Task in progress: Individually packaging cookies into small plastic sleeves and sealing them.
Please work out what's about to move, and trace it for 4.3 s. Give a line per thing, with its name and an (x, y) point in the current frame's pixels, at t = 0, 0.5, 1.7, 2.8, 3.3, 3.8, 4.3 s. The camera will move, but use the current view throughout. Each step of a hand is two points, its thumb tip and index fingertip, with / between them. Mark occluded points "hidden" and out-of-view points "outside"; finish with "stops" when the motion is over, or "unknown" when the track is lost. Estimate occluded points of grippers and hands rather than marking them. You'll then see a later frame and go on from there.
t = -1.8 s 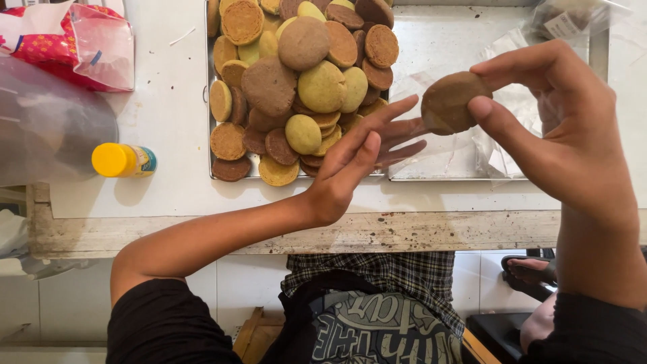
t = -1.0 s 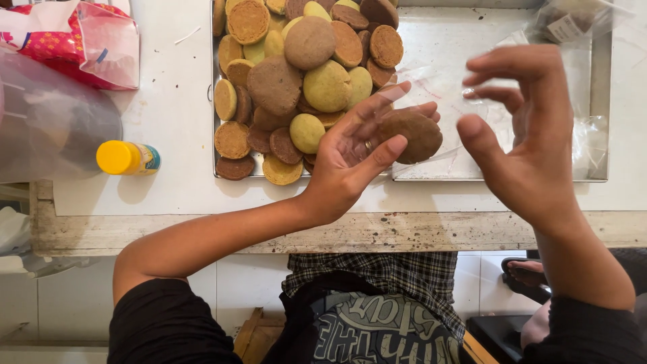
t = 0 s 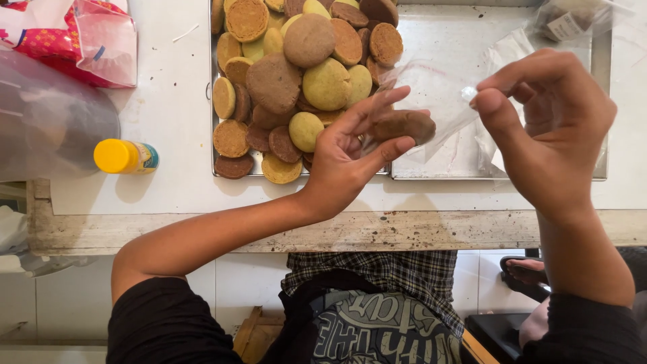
brown round cookie: (403, 126) (396, 129) (398, 137) (400, 137) (393, 137) hidden hidden
clear plastic sleeve: (423, 113) (428, 112) (424, 120) (420, 125) (412, 120) (395, 134) (394, 127)
left hand: (406, 144)/(401, 92) (392, 130)/(397, 109) (386, 122)/(416, 98) (395, 126)/(407, 101) (377, 112)/(402, 86) (386, 121)/(410, 98) (387, 128)/(404, 92)
right hand: (476, 98)/(495, 84) (430, 144)/(441, 117) (430, 130)/(418, 129) (428, 124)/(428, 120) (442, 99)/(472, 56) (401, 111)/(406, 103) (407, 86)/(394, 94)

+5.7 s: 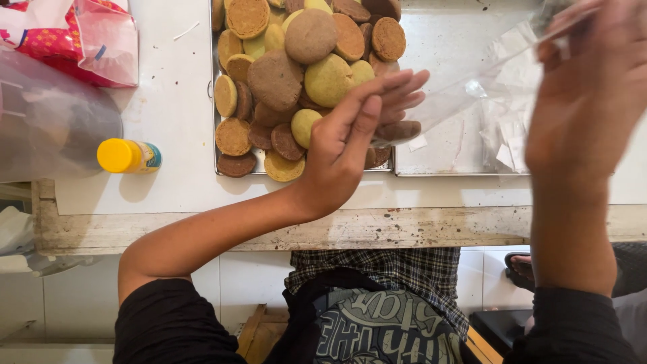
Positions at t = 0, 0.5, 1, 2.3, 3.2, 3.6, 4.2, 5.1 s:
brown round cookie: (396, 131) (387, 124) (387, 116) (402, 128) (419, 116) (422, 118) (421, 110) (422, 100)
clear plastic sleeve: (425, 113) (419, 107) (421, 98) (416, 121) (434, 112) (432, 115) (431, 107) (429, 101)
left hand: (378, 108)/(408, 76) (367, 93)/(395, 63) (364, 87)/(393, 54) (364, 83)/(394, 61) (408, 101)/(418, 89) (399, 98)/(417, 95) (375, 101)/(383, 118) (414, 110)/(413, 96)

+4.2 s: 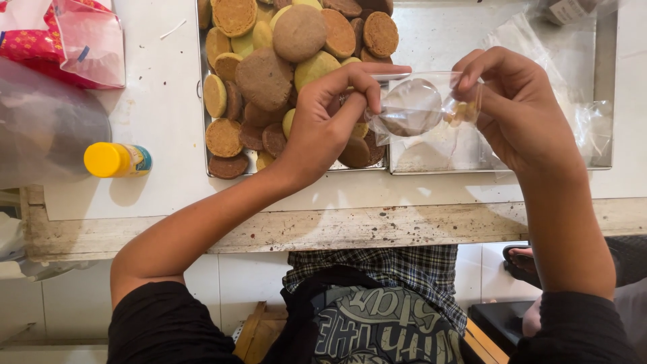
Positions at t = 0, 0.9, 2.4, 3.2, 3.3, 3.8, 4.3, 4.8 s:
brown round cookie: (411, 106) (412, 96) (408, 105) (419, 83) (419, 83) (417, 89) (410, 93) (411, 100)
clear plastic sleeve: (422, 103) (419, 97) (414, 99) (411, 83) (411, 83) (409, 87) (411, 93) (421, 98)
left hand: (364, 98)/(372, 116) (403, 107)/(402, 93) (415, 125)/(410, 85) (410, 123)/(390, 58) (411, 124)/(392, 64) (396, 99)/(400, 74) (382, 87)/(380, 87) (384, 92)/(380, 102)
right hand: (459, 97)/(467, 88) (452, 92)/(460, 72) (469, 62)/(469, 75) (464, 79)/(466, 86) (465, 80)/(467, 89) (471, 76)/(457, 85) (467, 77)/(451, 84) (474, 60)/(458, 76)

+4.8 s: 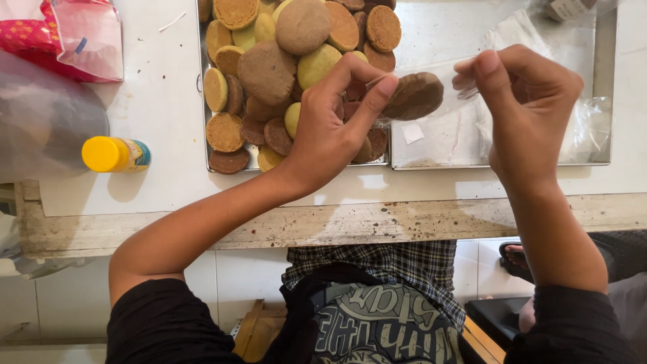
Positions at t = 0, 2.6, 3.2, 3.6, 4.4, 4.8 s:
brown round cookie: (412, 96) (566, 15) stops
clear plastic sleeve: (423, 94) (564, 17) stops
stack of clear plastic sleeves: (514, 32) (514, 32) (510, 62) (553, 117) (500, 154) (487, 143)
left hand: (390, 84)/(385, 96) (417, 258)/(422, 251) (418, 263)/(419, 256) (418, 262)/(420, 257) (435, 184)/(430, 95) (429, 183)/(434, 95)
right hand: (479, 54)/(461, 70) (560, 32)/(582, 24) (530, 88)/(534, 55) (584, 118)/(573, 108) (511, 158)/(501, 141) (484, 165)/(473, 141)

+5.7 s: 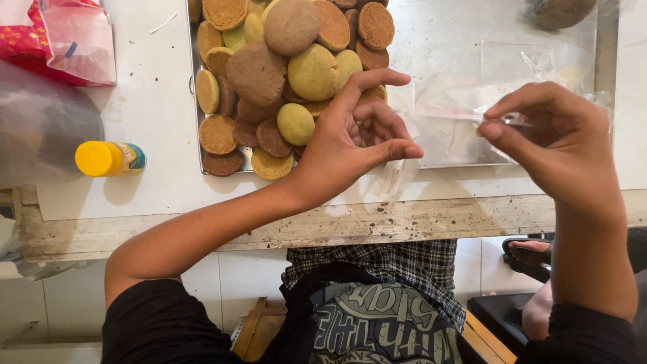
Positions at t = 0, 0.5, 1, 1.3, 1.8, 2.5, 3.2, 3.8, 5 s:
stack of clear plastic sleeves: (460, 113) (542, 66) (557, 74) stops
clear plastic sleeve: (397, 164) (390, 167) (396, 147) (410, 148) (429, 141) (416, 139) (426, 127) (427, 133) (436, 132)
left hand: (421, 153)/(407, 85) (416, 141)/(404, 87) (405, 120)/(402, 86) (402, 119)/(399, 97) (403, 140)/(427, 98) (411, 125)/(396, 128) (411, 130)/(413, 118) (417, 144)/(416, 113) (392, 106)/(400, 89)
right hand: (484, 133)/(495, 112) (554, 97)/(563, 78) (541, 131)/(565, 70) (393, 216)/(428, 120) (430, 131)/(423, 143) (424, 124)/(448, 107) (421, 130)/(429, 136) (458, 126)/(460, 122) (482, 107)/(474, 112)

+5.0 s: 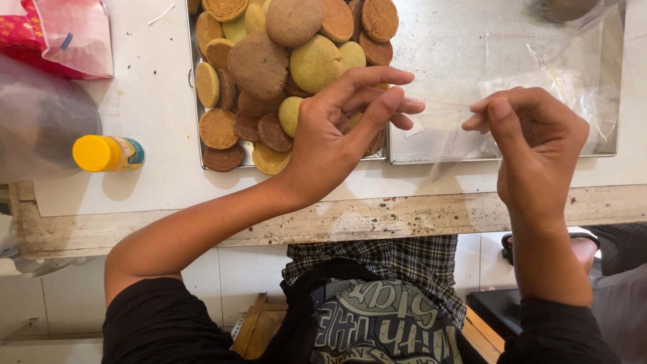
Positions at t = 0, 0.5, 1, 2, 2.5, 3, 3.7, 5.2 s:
clear plastic sleeve: (443, 126) (437, 127) (442, 133) (448, 133) (432, 97) (407, 142) (440, 122) (426, 112)
left hand: (399, 99)/(407, 81) (425, 143)/(413, 78) (416, 122)/(400, 85) (414, 131)/(403, 126) (426, 162)/(425, 159) (430, 164)/(430, 79) (413, 121)/(424, 106) (408, 125)/(422, 101)
right hand: (490, 101)/(481, 107) (472, 103)/(480, 102) (461, 109)/(476, 108) (445, 140)/(493, 127) (432, 160)/(438, 140) (461, 145)/(446, 151) (458, 102)/(481, 87) (430, 98)/(436, 106)

